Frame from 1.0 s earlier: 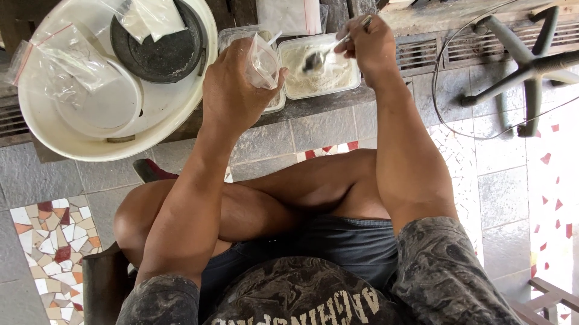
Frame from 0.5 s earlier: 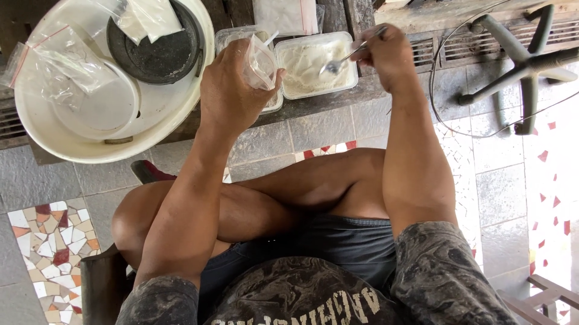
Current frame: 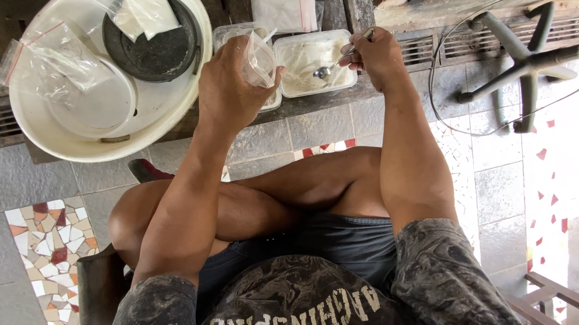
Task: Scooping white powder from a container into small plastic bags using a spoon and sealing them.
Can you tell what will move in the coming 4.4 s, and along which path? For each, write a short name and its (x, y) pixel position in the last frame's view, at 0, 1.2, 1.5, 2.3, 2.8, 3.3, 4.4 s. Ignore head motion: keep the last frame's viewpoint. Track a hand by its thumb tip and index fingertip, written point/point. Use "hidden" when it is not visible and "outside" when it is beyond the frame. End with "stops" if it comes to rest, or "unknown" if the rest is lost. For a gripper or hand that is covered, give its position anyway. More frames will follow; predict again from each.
metal spoon: (342, 57) (344, 45) (357, 32) (347, 31) (334, 35) (316, 43) (317, 48)
small clear zip bag: (259, 61) (267, 69) (271, 72) (277, 75) (276, 76) (274, 73) (264, 66)
left hand: (278, 71)/(251, 41) (283, 78)/(260, 50) (286, 79)/(261, 53) (290, 82)/(266, 51) (292, 85)/(270, 54) (290, 80)/(269, 52) (279, 73)/(258, 49)
right hand: (356, 37)/(355, 41) (361, 23)/(355, 25) (386, 8)/(381, 6) outside (362, 1)/outside (337, 25)/(338, 17) (333, 28)/(328, 31)

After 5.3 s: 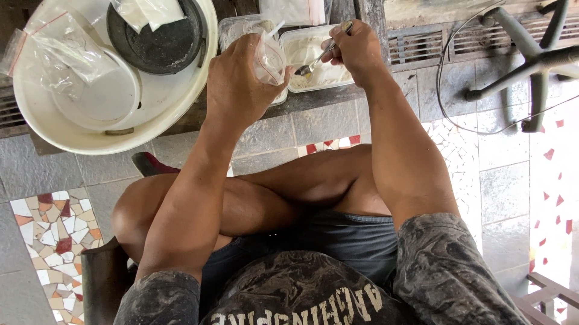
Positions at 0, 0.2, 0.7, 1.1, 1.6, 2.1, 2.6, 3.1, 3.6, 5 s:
metal spoon: (322, 54) (334, 45) (360, 27) (355, 26) (344, 29) (304, 48) (357, 22) (348, 44) (339, 48) (339, 48)
small clear zip bag: (270, 60) (270, 60) (273, 65) (278, 67) (280, 70) (278, 67) (270, 59) (272, 60) (256, 46) (238, 33)
left hand: (286, 66)/(262, 41) (287, 68)/(262, 40) (290, 75)/(264, 48) (294, 76)/(268, 44) (295, 76)/(270, 43) (296, 74)/(272, 45) (288, 69)/(264, 42) (290, 67)/(266, 42) (280, 55)/(256, 31) (268, 42)/(237, 25)
right hand: (336, 28)/(333, 32) (352, 20)/(347, 23) (390, 2)/outside outside outside (290, 48)/(293, 49) outside (360, 35)/(367, 35) (364, 21)/(362, 26) (252, 168)/(258, 179)

